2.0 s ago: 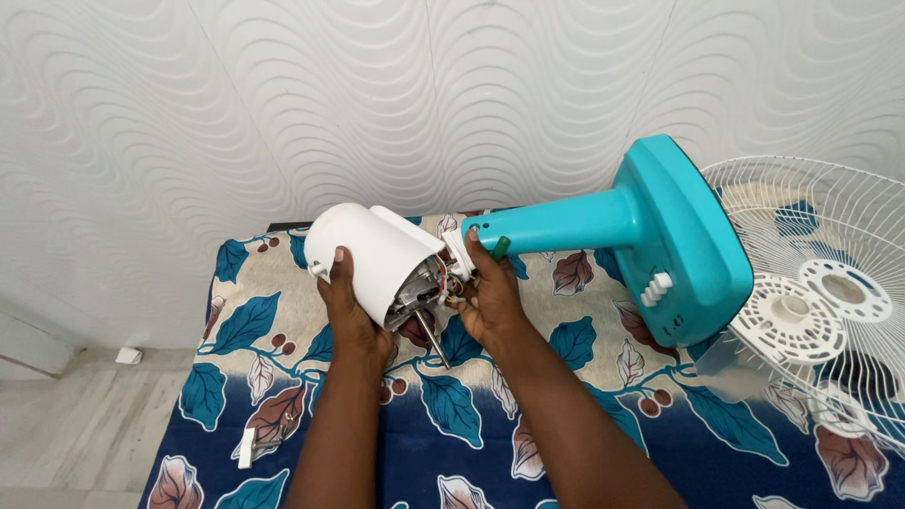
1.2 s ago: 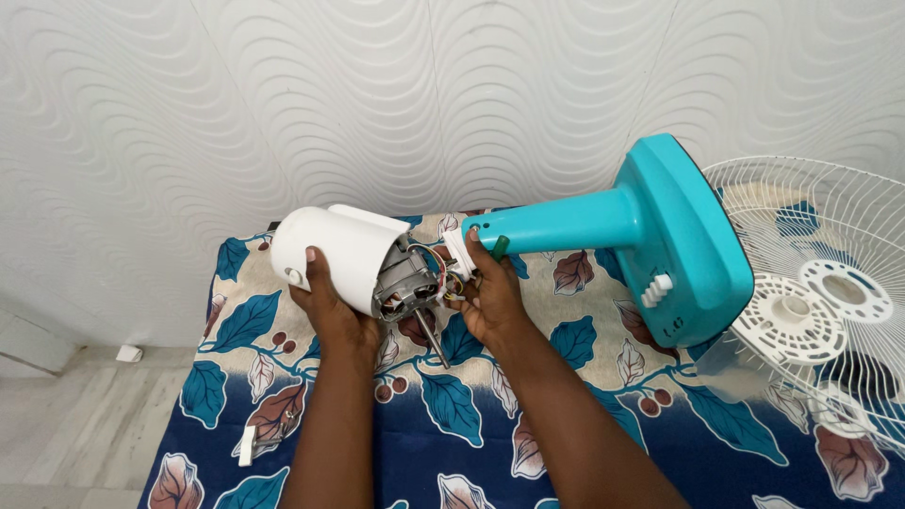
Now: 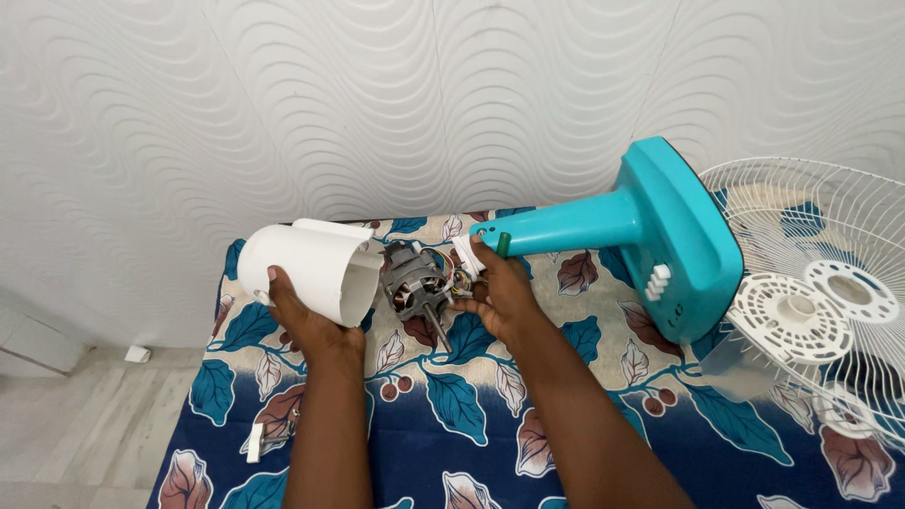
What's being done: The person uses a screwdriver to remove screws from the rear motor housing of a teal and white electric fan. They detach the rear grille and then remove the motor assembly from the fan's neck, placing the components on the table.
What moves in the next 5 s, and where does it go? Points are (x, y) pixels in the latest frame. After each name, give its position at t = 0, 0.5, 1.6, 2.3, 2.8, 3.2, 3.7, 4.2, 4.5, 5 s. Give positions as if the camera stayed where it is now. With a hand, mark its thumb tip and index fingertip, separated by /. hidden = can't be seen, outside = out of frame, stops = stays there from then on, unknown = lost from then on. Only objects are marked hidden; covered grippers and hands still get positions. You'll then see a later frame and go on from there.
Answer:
white plastic motor cover: (308, 271) (307, 264) (323, 266) (308, 273) (295, 279) (287, 281) (296, 279) (298, 278) (290, 280) (286, 272)
green screwdriver: (502, 246) (499, 246) (502, 247) (500, 248) (495, 256) (428, 291) (394, 343) (397, 311) (403, 307) (388, 318)
left hand: (270, 270)/(279, 253) (278, 262)/(259, 245) (265, 268)/(247, 246) (242, 278)/(266, 247) (221, 287)/(258, 247) (207, 304)/(247, 252) (212, 294)/(256, 244) (222, 287)/(259, 237) (215, 293)/(247, 241) (204, 294)/(241, 248)
right hand: (476, 238)/(461, 251) (472, 241)/(464, 251) (473, 241)/(463, 253) (473, 243)/(463, 255) (478, 248)/(492, 276) (403, 297)/(425, 324) (373, 357)/(389, 318) (398, 330)/(406, 311) (398, 318)/(414, 313) (391, 332)/(408, 314)

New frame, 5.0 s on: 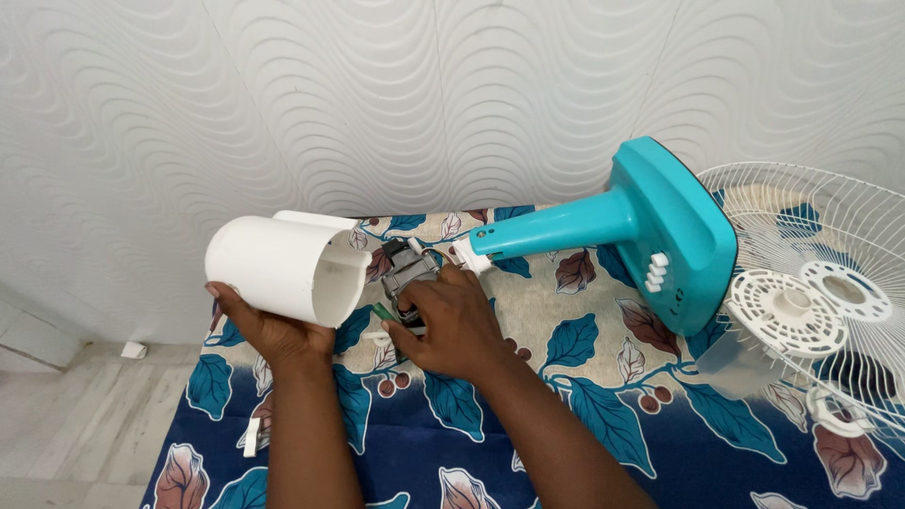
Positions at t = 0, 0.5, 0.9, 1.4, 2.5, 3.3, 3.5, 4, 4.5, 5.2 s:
white plastic motor cover: (287, 269) (324, 268) (363, 277) (406, 268) (507, 277) (613, 343) (648, 346) (809, 333) outside outside
green screwdriver: (387, 315) (441, 378) stops
left hand: (206, 290)/(243, 244) (246, 271)/(291, 234) (282, 262)/(338, 234) (334, 258)/(350, 242) (464, 300)/(447, 256) (563, 379)/(567, 314) (592, 382)/(595, 324) (728, 406)/(718, 325) (774, 383)/(771, 308) (630, 335)/(636, 313)
right hand: (390, 329)/(408, 312) (399, 290)/(420, 245) (413, 292)/(421, 258) (473, 267)/(457, 240) (541, 311)/(533, 287) (640, 404)/(636, 355) (680, 411)/(676, 350) (814, 397)/(789, 377) (904, 391)/(811, 363) (731, 341)/(698, 332)

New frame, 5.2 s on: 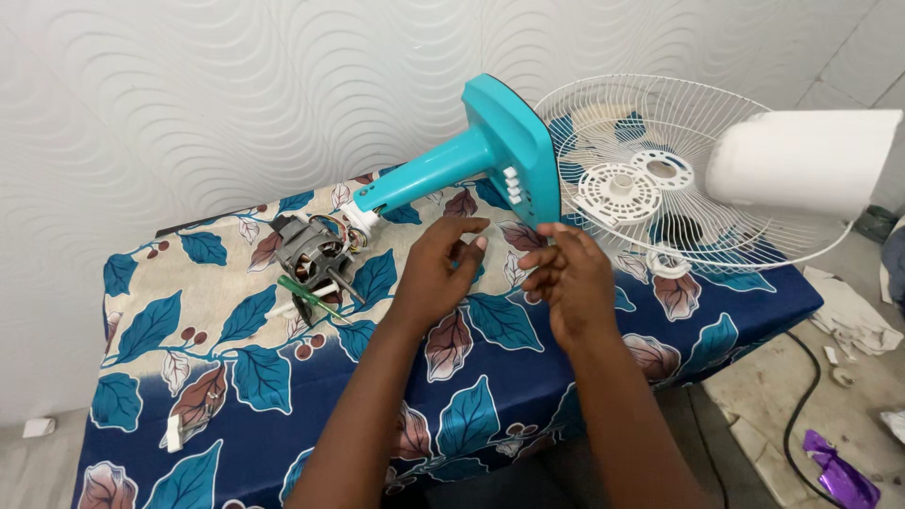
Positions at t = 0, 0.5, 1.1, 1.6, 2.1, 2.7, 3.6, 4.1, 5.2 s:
grey metal fan motor: (311, 252) (311, 252) (311, 252) (329, 233) (299, 243) (298, 254) (285, 253) stops
green screwdriver: (307, 297) (307, 297) (307, 297) (307, 297) (307, 297) (307, 297) (284, 279) (335, 239) (411, 197)
left hand: (483, 240)/(486, 222) (443, 265)/(448, 248) (450, 268)/(455, 256) (359, 236)/(303, 199) (326, 241)/(288, 227) (296, 234)/(283, 226) (197, 247)/(239, 245) (228, 244)/(253, 249) (289, 244)/(263, 241)
right hand: (561, 228)/(543, 230) (447, 223)/(446, 228) (584, 178)/(593, 214) (558, 220)/(572, 223) (540, 230)/(563, 232) (503, 213)/(513, 208) (307, 308)/(315, 300) (324, 267)/(330, 263) (402, 202)/(397, 198)

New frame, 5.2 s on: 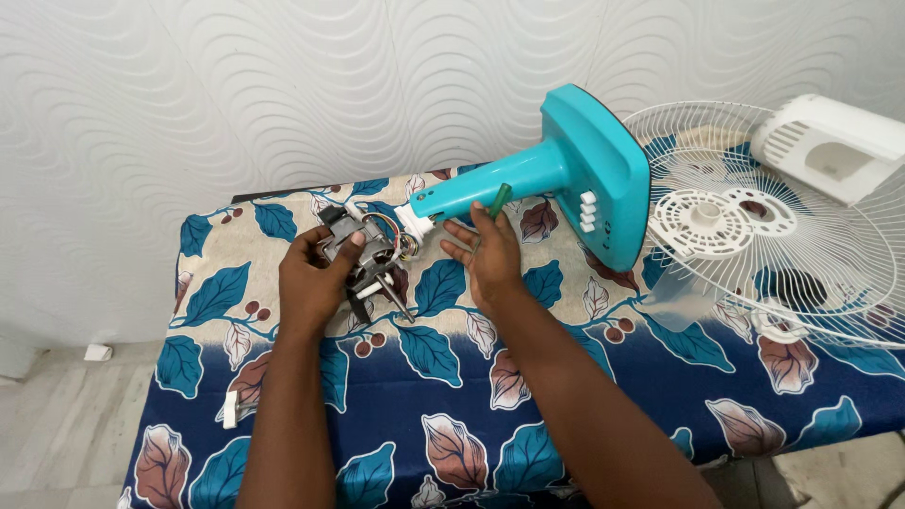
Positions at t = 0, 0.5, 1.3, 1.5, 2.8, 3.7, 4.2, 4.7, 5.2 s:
teal fan stand: (559, 171) (555, 164) (553, 159) (548, 157) (546, 153) (546, 156) (537, 159) stops
grey metal fan motor: (359, 247) (349, 228) (358, 221) (358, 221) (363, 235) (364, 241) (357, 260) (360, 263) (361, 267)
green screwdriver: (495, 206) (496, 207) (493, 206) (489, 206) (409, 266) (408, 270) (398, 279) (397, 275) (411, 259)
black gearbox cover with white pin: (359, 304) (359, 304) (359, 304) (359, 304) hidden (319, 294) (290, 325) (285, 320) (278, 327)
small white plastic gear: hidden hidden hidden hidden hidden (346, 318) (346, 318) (321, 347) (275, 367)
left hand: (360, 240)/(333, 232) (362, 240)/(308, 203) (381, 255)/(329, 214) (379, 257)/(331, 216) (373, 273)/(311, 227) (319, 307)/(300, 299) (312, 323)/(284, 296) (338, 353)/(321, 341) (307, 359)/(287, 349)
right hand: (480, 207)/(472, 201) (486, 201)/(469, 189) (487, 199)/(470, 210) (483, 201)/(459, 193) (372, 275)/(398, 240) (367, 282)/(395, 249) (375, 305)/(402, 275) (382, 316)/(403, 279) (377, 302)/(408, 277)

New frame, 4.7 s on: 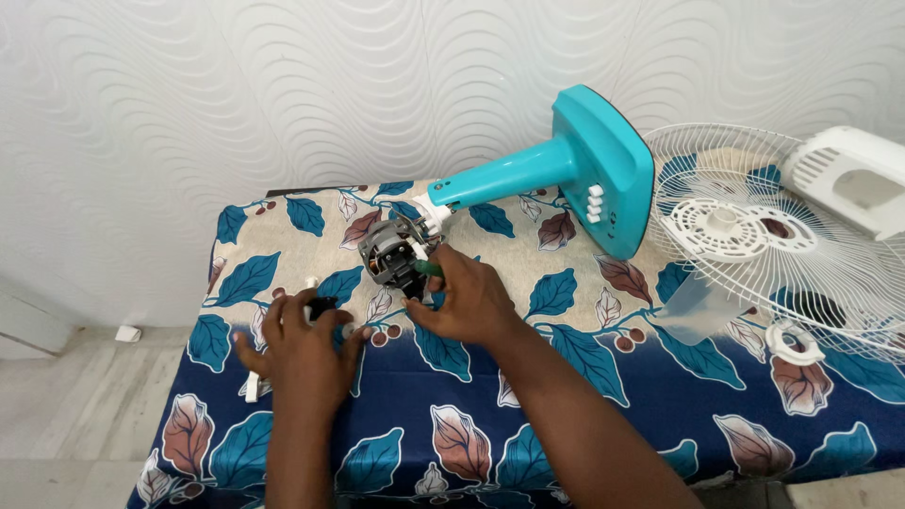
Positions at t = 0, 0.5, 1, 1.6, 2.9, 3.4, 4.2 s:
green screwdriver: (427, 267) (441, 252) (446, 249) (446, 247) (353, 372) (349, 356) (378, 343)
black gearbox cover with white pin: (318, 303) (311, 308) (311, 308) (311, 308) (346, 237) (366, 222) (384, 247)
small white plastic gear: (348, 331) (305, 346) stops
left hand: (364, 338)/(348, 326) (335, 341)/(317, 330) (402, 316)/(395, 308) (328, 346)/(312, 348) (329, 240)/(322, 251) (349, 227)/(357, 237) (369, 254)/(365, 244)
right hand: (409, 306)/(432, 271) (406, 290)/(437, 270) (413, 279)/(445, 272) (414, 275)/(447, 271) (367, 368)/(356, 344) (356, 386)/(355, 345) (409, 259)/(419, 234)

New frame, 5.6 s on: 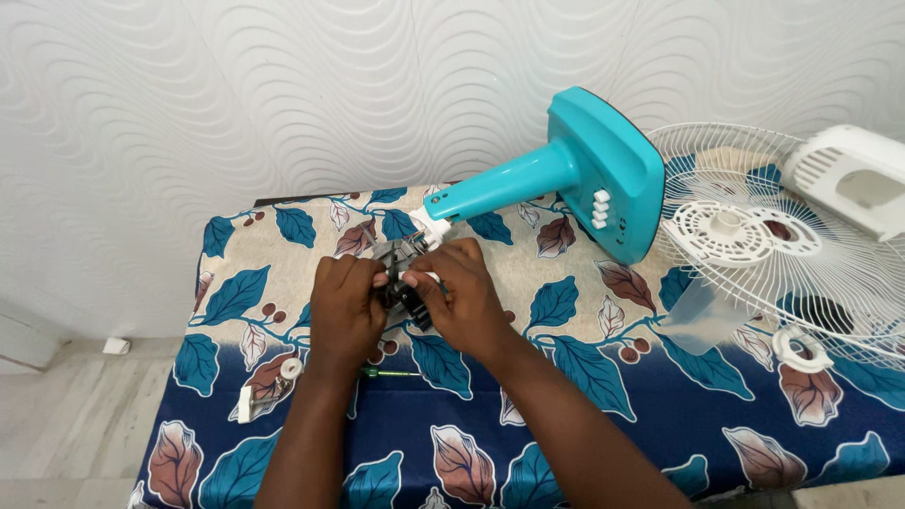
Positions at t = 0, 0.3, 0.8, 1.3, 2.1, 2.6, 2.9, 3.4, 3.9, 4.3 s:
black gearbox cover with white pin: (394, 277) (395, 274) (398, 275) (395, 290) (397, 294) (404, 271) (385, 269) (367, 285) stops
left hand: (377, 279)/(382, 271) (376, 281)/(380, 272) (388, 278)/(384, 266) (384, 278)/(379, 304) (381, 283)/(380, 307) (371, 274)/(377, 265) (353, 262)/(353, 249) (256, 228)/(295, 267) (280, 221)/(301, 264) (276, 235)/(299, 277)
right hand: (408, 277)/(412, 269) (412, 274)/(412, 267) (409, 274)/(420, 269) (399, 284)/(415, 296) (405, 282)/(417, 300) (424, 261)/(428, 271) (401, 283)/(410, 266) (387, 296)/(393, 279) (390, 301)/(402, 285) (381, 307)/(401, 283)

